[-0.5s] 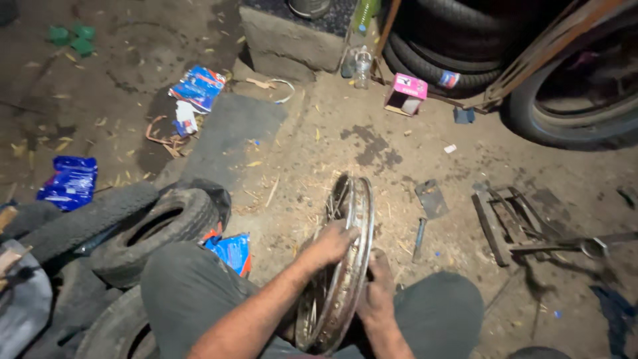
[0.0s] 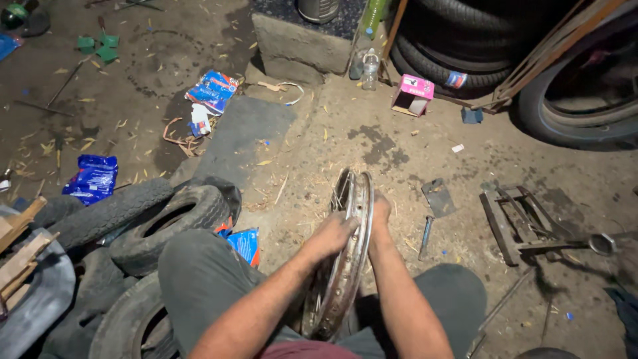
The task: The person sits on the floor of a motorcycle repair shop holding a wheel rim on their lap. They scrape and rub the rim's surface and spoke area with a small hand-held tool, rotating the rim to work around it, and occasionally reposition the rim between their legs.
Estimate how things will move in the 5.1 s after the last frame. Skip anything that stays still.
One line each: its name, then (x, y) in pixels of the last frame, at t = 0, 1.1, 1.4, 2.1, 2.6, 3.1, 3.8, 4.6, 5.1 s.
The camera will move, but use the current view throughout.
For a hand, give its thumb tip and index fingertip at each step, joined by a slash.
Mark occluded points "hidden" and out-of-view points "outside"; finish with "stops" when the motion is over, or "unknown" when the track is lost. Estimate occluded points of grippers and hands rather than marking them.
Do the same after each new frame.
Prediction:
rusty spoked wheel rim: (339, 254) (341, 247) (340, 246) (341, 250) (339, 251) (341, 241) (338, 251) stops
small metal hand tool: hidden (367, 262) (374, 253) (372, 258) (370, 261) (377, 230) hidden hidden (371, 254)
right hand: (366, 189)/(361, 192) (360, 259)/(362, 241) (375, 243)/(370, 240) (364, 204)/(361, 199) (366, 252)/(366, 246) (385, 203)/(374, 206) (372, 214)/(370, 220) (360, 194)/(355, 191) (373, 235)/(373, 243)

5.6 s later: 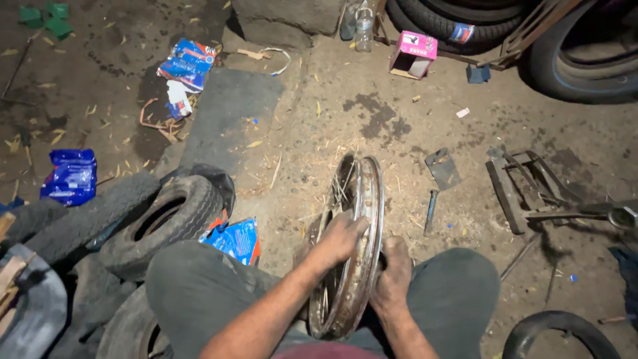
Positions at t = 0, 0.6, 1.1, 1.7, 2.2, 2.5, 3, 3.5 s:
small metal hand tool: (383, 261) (390, 243) (395, 229) (386, 219) (382, 250) (379, 269) hidden hidden
left hand: (366, 219)/(364, 224) (366, 224)/(356, 226) (365, 222)/(361, 225) (368, 220)/(369, 219) (366, 220)/(359, 228) (363, 226)/(365, 234) (360, 239)/(364, 230) (361, 240)/(368, 234)
right hand: (395, 241)/(383, 246) (371, 187)/(365, 184) (388, 216)/(394, 220) (388, 213)/(382, 206) (388, 213)/(380, 214) (387, 253)/(381, 253) (362, 195)/(357, 195) (385, 240)/(387, 244)

